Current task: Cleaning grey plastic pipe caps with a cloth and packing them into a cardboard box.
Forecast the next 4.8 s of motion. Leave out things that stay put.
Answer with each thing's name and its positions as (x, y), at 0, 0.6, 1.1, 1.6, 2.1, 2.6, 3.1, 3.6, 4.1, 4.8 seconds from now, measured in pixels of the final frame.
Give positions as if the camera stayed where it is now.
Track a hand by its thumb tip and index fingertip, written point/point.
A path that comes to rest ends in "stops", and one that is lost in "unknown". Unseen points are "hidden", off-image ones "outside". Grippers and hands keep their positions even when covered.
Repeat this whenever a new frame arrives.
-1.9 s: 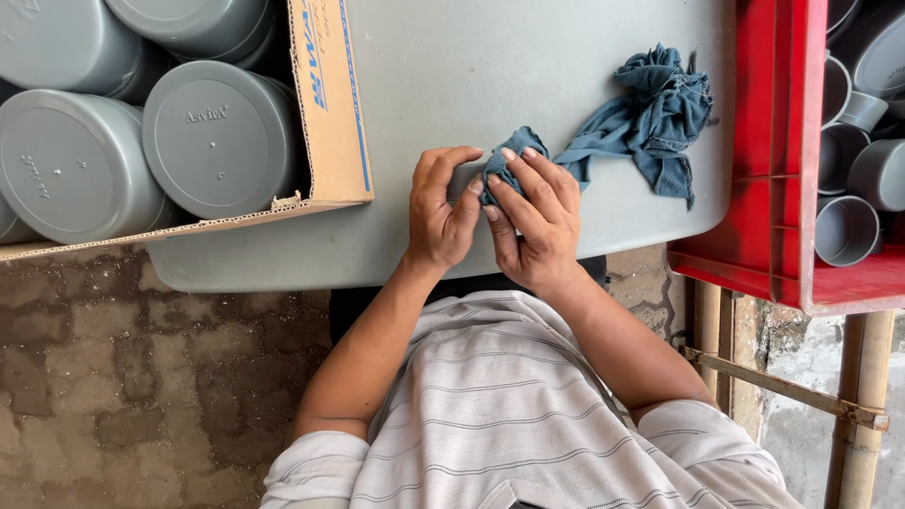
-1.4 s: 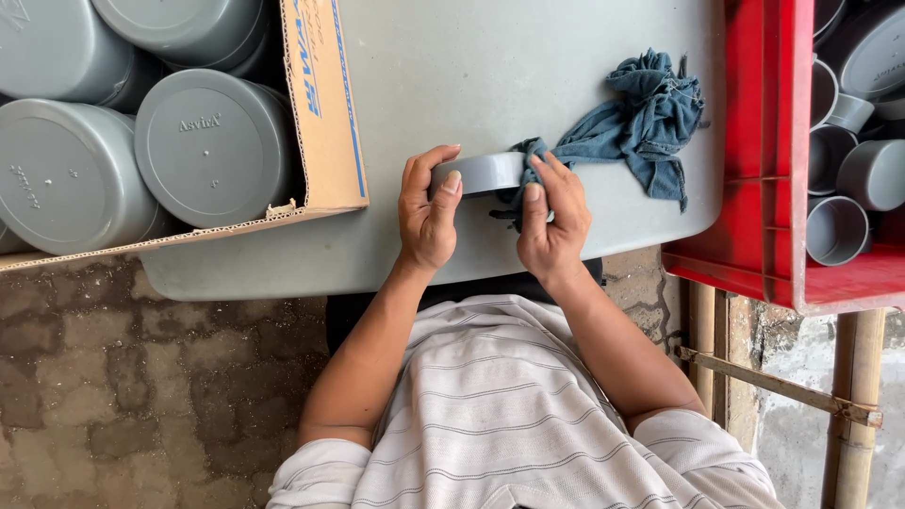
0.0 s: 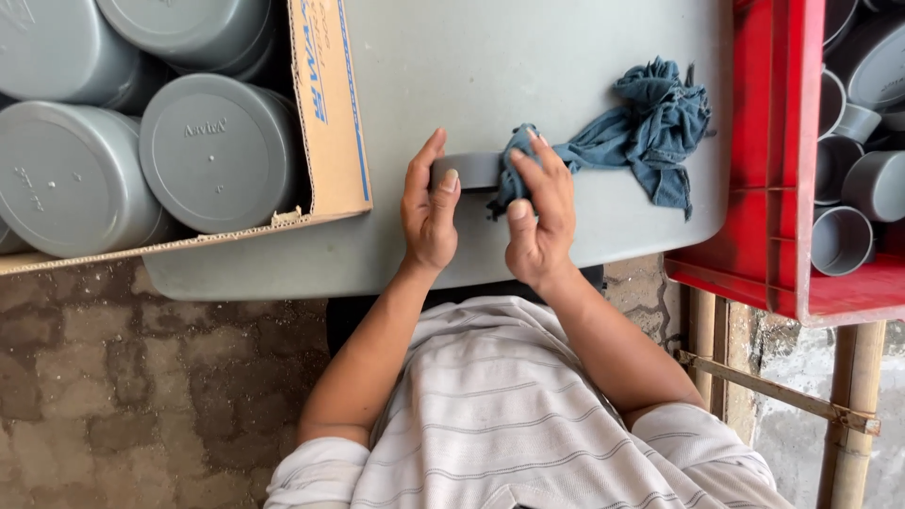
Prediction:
grey plastic pipe cap: (477, 171) (481, 166) (484, 181) (481, 178) (480, 191) (485, 221) (489, 207) (486, 207) (483, 231) (476, 234)
left hand: (449, 177)/(440, 135) (458, 181)/(448, 141) (482, 204)/(466, 148) (482, 198)/(484, 148) (443, 173)/(442, 144) (477, 178)/(473, 174) (469, 165)/(478, 158) (461, 169)/(468, 158) (476, 175)/(474, 172) (479, 179)/(473, 173)
right hand: (519, 209)/(515, 155) (541, 196)/(541, 146) (524, 227)/(534, 163) (518, 200)/(507, 161) (517, 186)/(556, 144) (511, 192)/(512, 188) (518, 181)/(534, 164) (513, 181)/(527, 168) (491, 189)/(492, 143) (488, 197)/(494, 174)

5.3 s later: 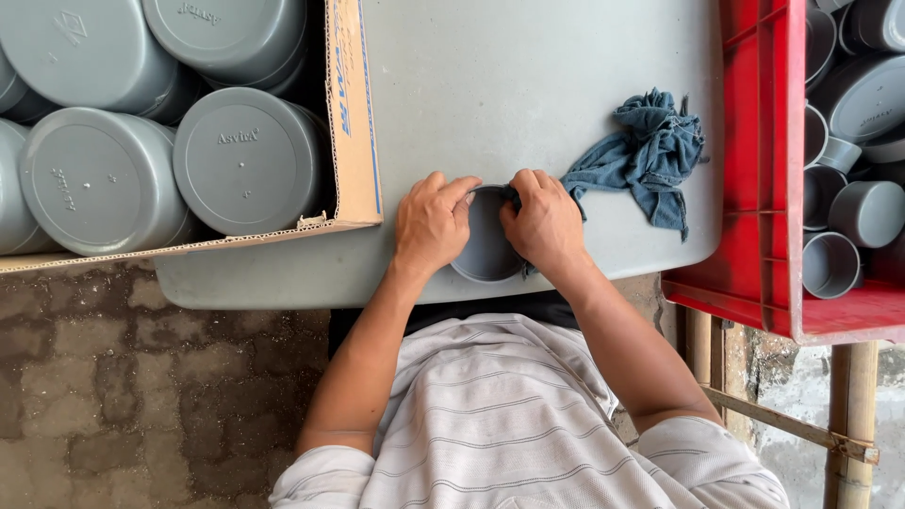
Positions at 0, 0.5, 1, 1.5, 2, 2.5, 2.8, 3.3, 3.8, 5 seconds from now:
grey plastic pipe cap: (488, 235) (484, 233) (481, 222) (482, 228) (485, 228) (488, 233) (490, 242) (494, 228) (481, 211) (482, 189)
left hand: (468, 195)/(477, 185) (461, 195)/(472, 188) (443, 202)/(465, 175) (456, 194)/(468, 176) (466, 189)/(473, 181) (475, 194)/(482, 183) (475, 203)/(473, 194) (479, 196)/(483, 176) (449, 177)/(453, 157) (447, 164)/(451, 149)
right hand: (513, 208)/(518, 193) (513, 208)/(519, 197) (513, 193)/(520, 190) (517, 202)/(520, 197) (512, 198)/(518, 190) (506, 204)/(518, 196) (509, 202)/(515, 198) (517, 197)/(525, 193) (511, 186)/(521, 181) (518, 171)/(528, 165)

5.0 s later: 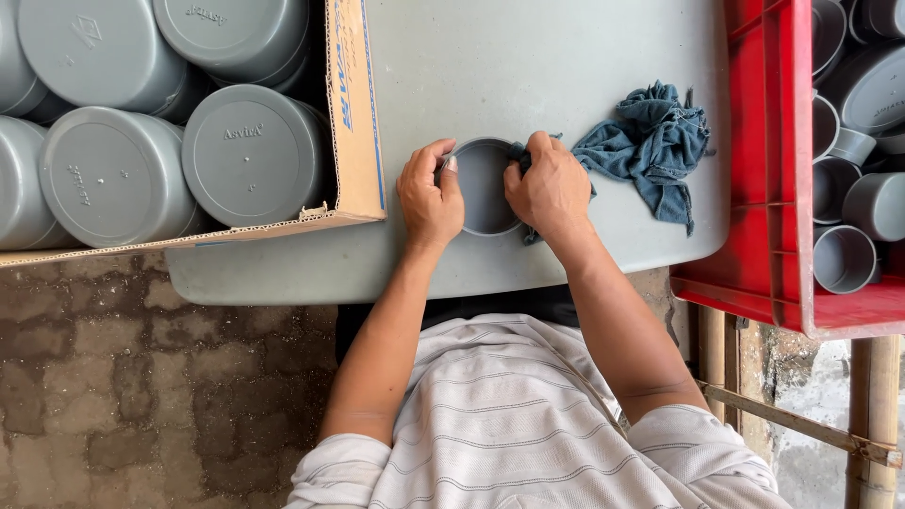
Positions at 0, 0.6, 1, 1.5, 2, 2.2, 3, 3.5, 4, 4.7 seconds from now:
grey plastic pipe cap: (485, 187) (489, 190) (491, 183) (497, 188) (490, 178) (498, 169) (500, 163) (504, 167) (503, 164) (491, 173)
left hand: (450, 162)/(454, 147) (470, 152)/(470, 141) (470, 145)/(469, 133) (470, 148)/(473, 142) (471, 154)/(474, 139) (469, 155)/(473, 136) (467, 160)/(474, 132) (467, 159)/(477, 137) (463, 155)/(475, 132) (470, 158)/(473, 133)
right hand: (521, 168)/(531, 163) (517, 161)/(529, 157) (524, 162)/(536, 155) (527, 167)/(548, 164) (503, 167)/(543, 120) (475, 209)/(495, 179) (447, 230)/(469, 173) (454, 210)/(515, 158) (445, 221)/(493, 155) (446, 261)/(463, 210)

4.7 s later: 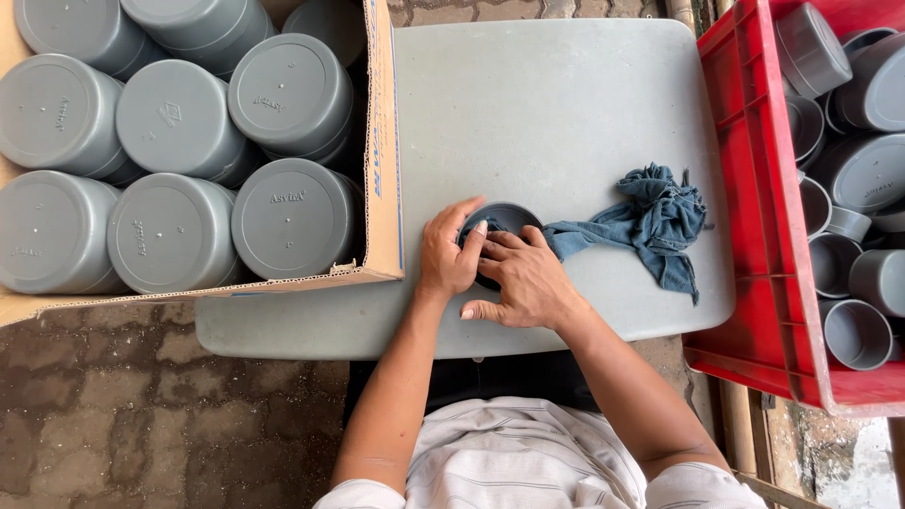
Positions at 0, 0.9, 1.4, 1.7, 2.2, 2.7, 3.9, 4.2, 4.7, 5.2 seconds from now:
left hand: (483, 224)/(486, 202) (471, 221)/(486, 199) (476, 222)/(486, 210) (485, 223)/(487, 197) (492, 223)/(492, 206) (495, 226)/(486, 199) (501, 237)/(492, 196) (499, 234)/(492, 200) stops
right hand: (459, 319)/(475, 271) (461, 299)/(486, 235) (460, 295)/(518, 229) (480, 297)/(477, 252) (474, 291)/(504, 232) (488, 295)/(479, 259) (469, 300)/(478, 247) (471, 296)/(483, 251) (470, 295)/(483, 250) (466, 298)/(488, 240)

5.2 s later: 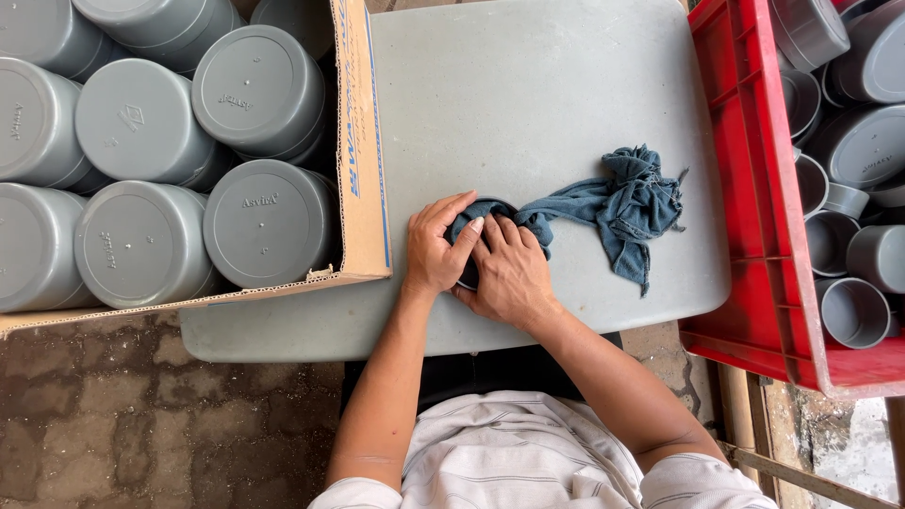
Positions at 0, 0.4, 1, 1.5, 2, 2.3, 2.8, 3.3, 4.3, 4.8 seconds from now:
left hand: (480, 222)/(477, 195) (479, 223)/(476, 195) (478, 222)/(475, 195) (478, 222)/(475, 195) (478, 222)/(476, 196) (478, 222)/(476, 196) (480, 223)/(478, 197) (478, 219)/(474, 194) (466, 216)/(465, 210) (460, 210)/(470, 192)
right hand: (455, 293)/(477, 233) (451, 295)/(480, 255) (457, 294)/(470, 237) (457, 295)/(469, 239) (458, 294)/(470, 239) (457, 295)/(469, 238) (449, 300)/(475, 227) (439, 316)/(463, 244) (452, 306)/(466, 225) (445, 290)/(496, 219)

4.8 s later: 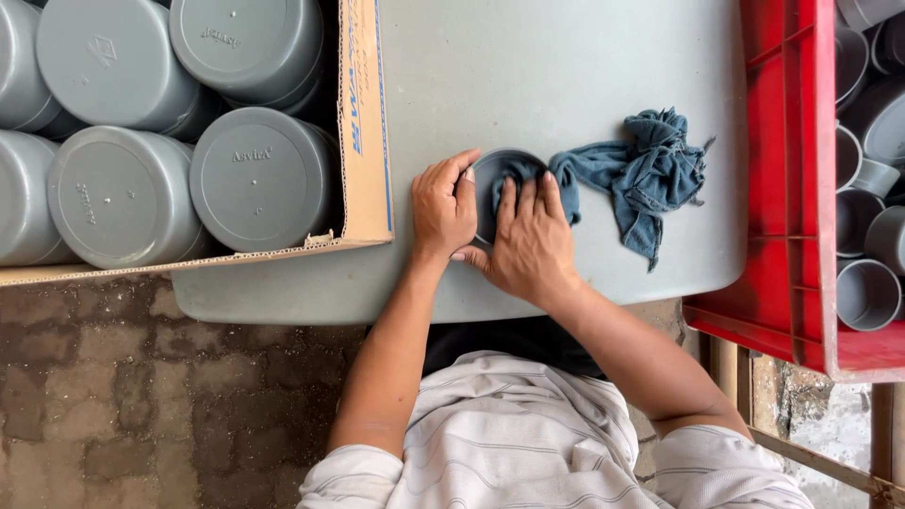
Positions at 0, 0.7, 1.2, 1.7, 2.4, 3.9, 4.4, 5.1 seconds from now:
right hand: (450, 258)/(506, 184) (449, 276)/(467, 203) (458, 255)/(486, 191) (457, 254)/(489, 174) (466, 269)/(489, 193) (443, 266)/(507, 200) (460, 295)/(462, 219) (461, 251)/(501, 180)

